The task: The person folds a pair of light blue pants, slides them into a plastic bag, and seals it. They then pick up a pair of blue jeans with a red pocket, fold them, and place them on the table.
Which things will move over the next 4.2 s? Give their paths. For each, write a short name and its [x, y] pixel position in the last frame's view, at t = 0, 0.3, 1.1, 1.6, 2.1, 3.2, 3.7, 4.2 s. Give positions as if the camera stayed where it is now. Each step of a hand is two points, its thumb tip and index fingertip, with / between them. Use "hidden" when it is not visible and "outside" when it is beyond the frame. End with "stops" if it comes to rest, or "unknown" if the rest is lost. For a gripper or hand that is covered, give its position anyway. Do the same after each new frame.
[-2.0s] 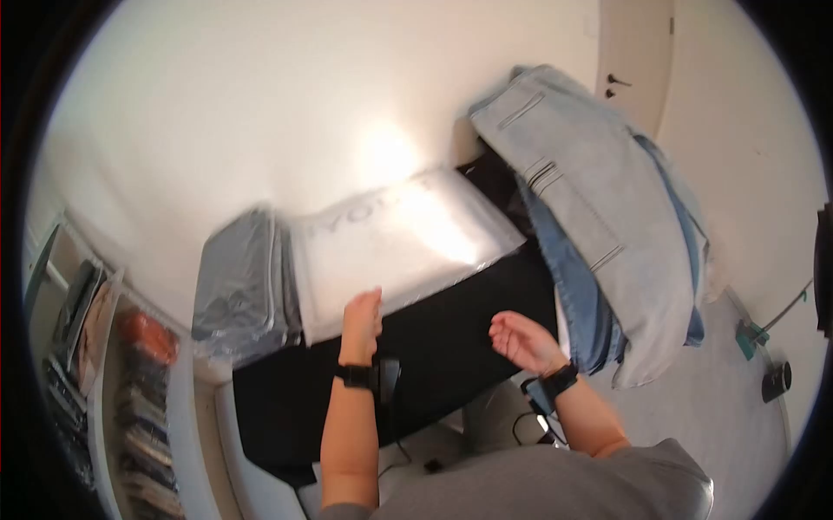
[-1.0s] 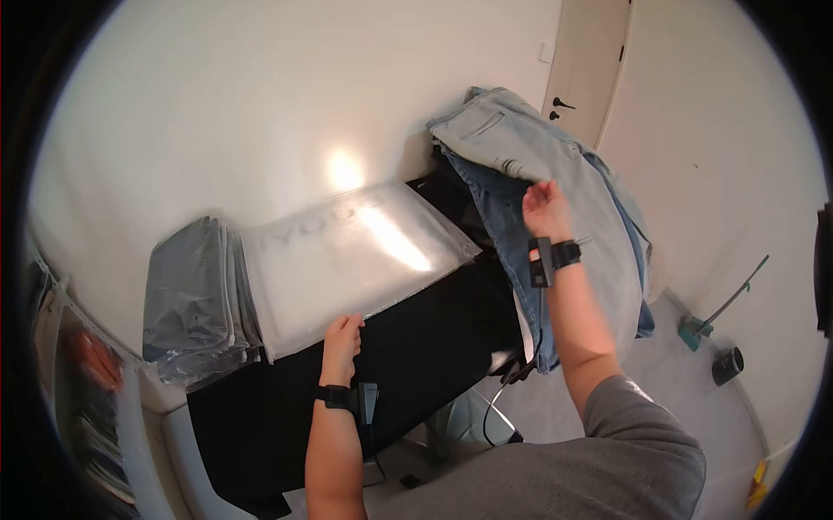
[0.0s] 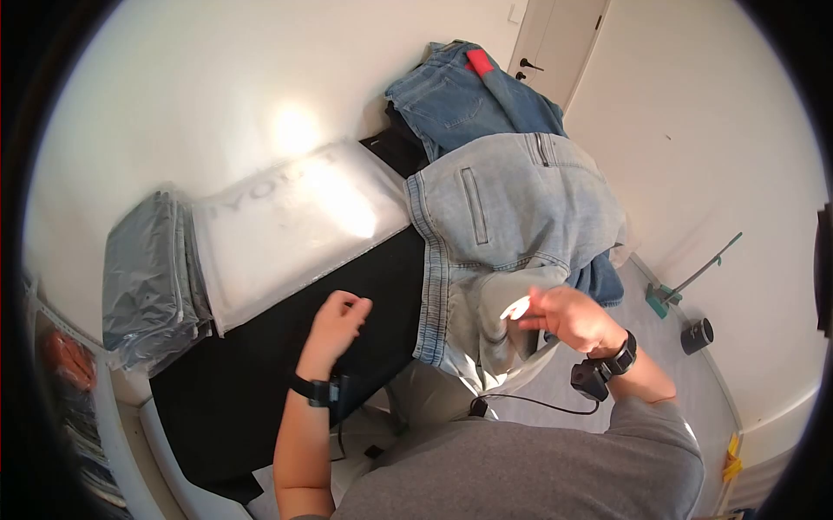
light blue cargo pants: [514, 234] [508, 247] [530, 261] [606, 349] [655, 358] [653, 370] [691, 315] [674, 356]
left hand: [367, 300]/[362, 307] [440, 338]/[412, 323] [440, 343]/[420, 319] [488, 299]/[479, 281] [664, 214]/[650, 184] [614, 265]/[608, 260] [680, 311]/[667, 302] [670, 309]/[664, 294]
right hand: [534, 294]/[512, 307] [493, 255]/[485, 248] [557, 154]/[564, 144] [739, 272]/[738, 265] [748, 329]/[744, 320] [711, 347]/[706, 339] [665, 327]/[673, 305] [659, 358]/[678, 317]

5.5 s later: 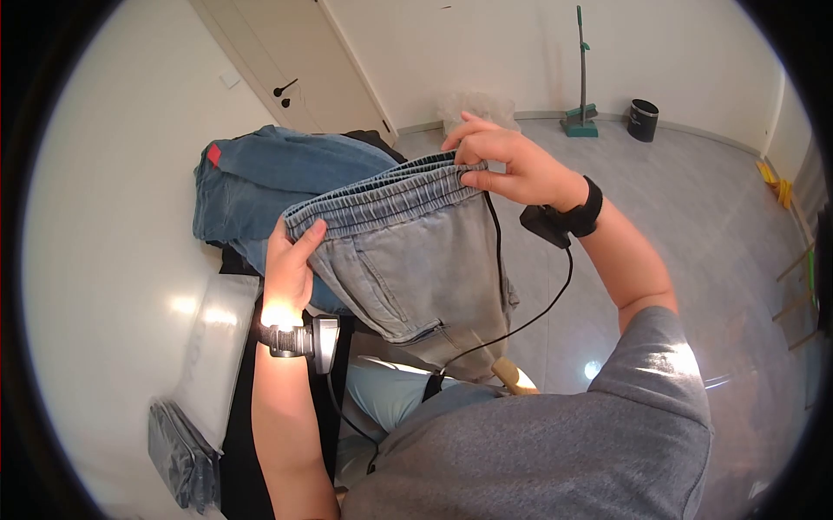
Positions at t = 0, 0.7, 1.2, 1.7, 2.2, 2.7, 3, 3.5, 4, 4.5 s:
light blue cargo pants: [416, 260] [411, 276] [421, 279] [456, 285] [477, 311] [440, 313] [441, 306] [402, 316] [371, 355] [322, 457]
left hand: [319, 221]/[316, 203] [321, 230]/[316, 213] [319, 252]/[306, 214] [408, 256]/[398, 225] [400, 252]/[389, 229] [348, 260]/[329, 237] [356, 259]/[341, 239] [260, 265]/[258, 213] [66, 362]/[60, 361] unknown
right hand: [468, 183]/[480, 174] [457, 210]/[459, 181] [417, 213]/[424, 190] [424, 224]/[407, 193] [548, 318]/[545, 309] [522, 290]/[516, 284] [517, 314]/[519, 302] [500, 345]/[498, 337] [502, 327]/[501, 319] [484, 300]/[483, 281]

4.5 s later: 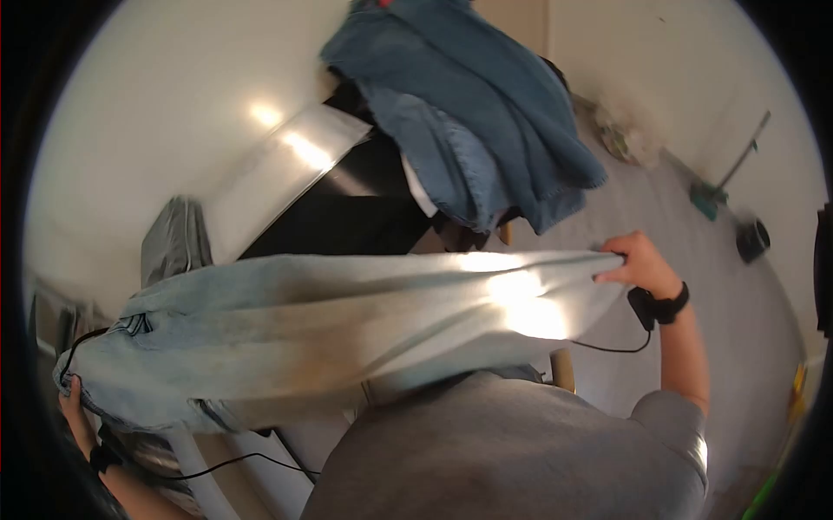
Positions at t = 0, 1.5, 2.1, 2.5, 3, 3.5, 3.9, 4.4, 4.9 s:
light blue cargo pants: [332, 331] [291, 206] [305, 205] [287, 219] [226, 232] [247, 229] [254, 240] [267, 236] [249, 242]
left hand: [73, 377]/[72, 368] [173, 374]/[177, 381] [185, 381]/[178, 384] [168, 347]/[169, 353] [144, 344]/[145, 349] [161, 352]/[165, 361] [188, 329]/[175, 316] [244, 319]/[237, 289] [209, 327]/[213, 305]
right hand: [599, 273]/[608, 254] [465, 29]/[467, 29] [453, 33]/[466, 42] [445, 49]/[461, 38] [414, 12]/[432, 8] [425, 34]/[445, 30] [390, 62]/[388, 41] [329, 216]/[327, 198] [286, 247]/[265, 236]

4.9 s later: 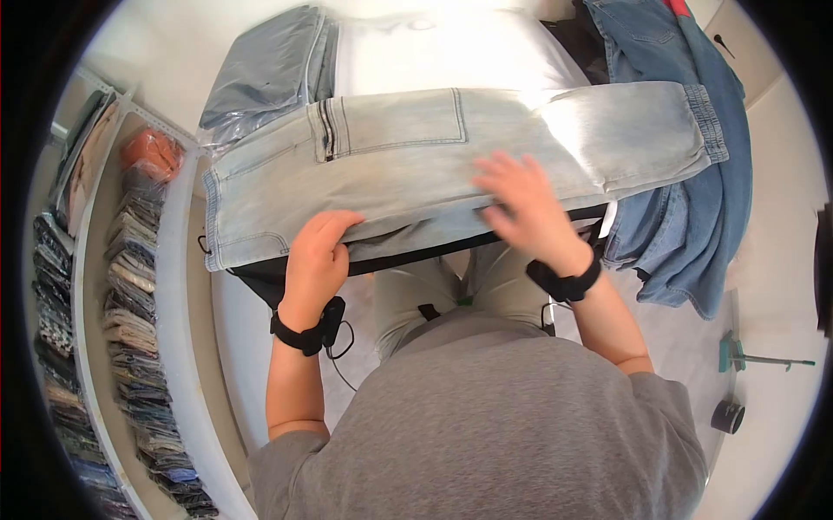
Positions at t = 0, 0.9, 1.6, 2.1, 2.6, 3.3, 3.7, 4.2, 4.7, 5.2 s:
light blue cargo pants: [449, 169] [425, 174] [427, 157] [409, 176] [400, 167] [388, 165] [395, 166] [389, 157] [481, 150] [502, 141]
left hand: [332, 242]/[356, 221] [326, 250]/[343, 232] [307, 204]/[303, 215] [303, 199]/[302, 215] [325, 203]/[310, 216] [207, 235]/[215, 228] [223, 259]/[232, 239] [364, 215]/[356, 186] stops
right hand: [495, 210]/[479, 181] [534, 208]/[506, 184] [552, 189]/[546, 185] [386, 220]/[392, 194] [385, 183]/[410, 186] [389, 177]/[415, 184] [379, 183]/[402, 188] [412, 181]/[435, 184] [598, 162]/[607, 172] [703, 137]/[699, 138]

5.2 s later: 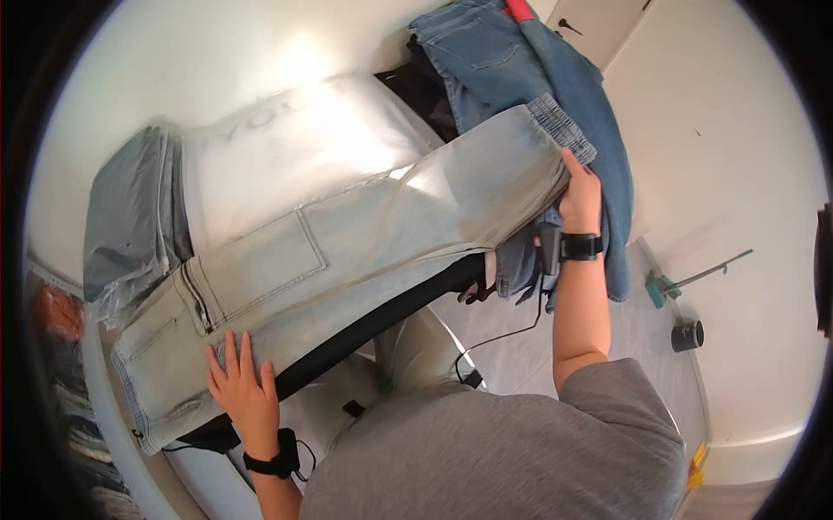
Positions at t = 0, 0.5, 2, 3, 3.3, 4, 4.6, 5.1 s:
light blue cargo pants: [358, 253] [287, 301] [227, 325] [283, 232] [326, 264] [324, 279] [337, 265] [332, 263]
left hand: [263, 366]/[243, 339] [263, 365]/[242, 338] [149, 439]/[162, 434] [337, 259]/[307, 224] [333, 354]/[339, 302] [266, 361]/[254, 324] [267, 354]/[295, 310] [298, 343]/[282, 282]
right hand: [567, 150]/[561, 150] [350, 225]/[366, 170] [274, 368]/[248, 338] [288, 361]/[270, 333] [288, 361]/[270, 332] [414, 216]/[394, 228] [436, 244]/[423, 223] [439, 223]/[430, 220]

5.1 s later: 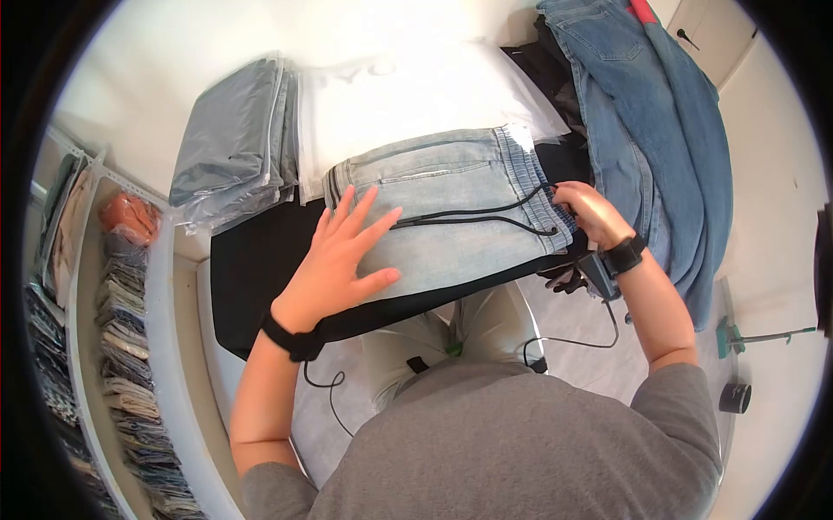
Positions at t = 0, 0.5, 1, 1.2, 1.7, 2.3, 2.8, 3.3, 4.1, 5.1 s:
light blue cargo pants: [445, 211] [444, 212] [518, 246] [523, 258] [583, 266] [733, 310] [723, 312] [715, 310] [460, 228] [459, 220]
clear plastic bag: [423, 101] [423, 101] [420, 106] [425, 105] [429, 114] [461, 247] [449, 191] [446, 161] [444, 135] [444, 135]
left hand: [396, 277]/[394, 215] [400, 284]/[404, 229] [317, 203]/[320, 176] [319, 194]/[325, 179] [344, 199]/[338, 203] [395, 174]/[393, 146] [372, 122]/[377, 84] [350, 116]/[334, 91] [361, 254]/[353, 236] [384, 250]/[355, 206]
right hand: [554, 199]/[545, 195] [520, 185]/[513, 195] [611, 268]/[601, 266] [611, 296]/[600, 290] [664, 304]/[654, 280] [773, 367]/[769, 335] [772, 358]/[765, 325] [768, 333]/[754, 289] [537, 211]/[528, 211] [467, 259]/[456, 224]

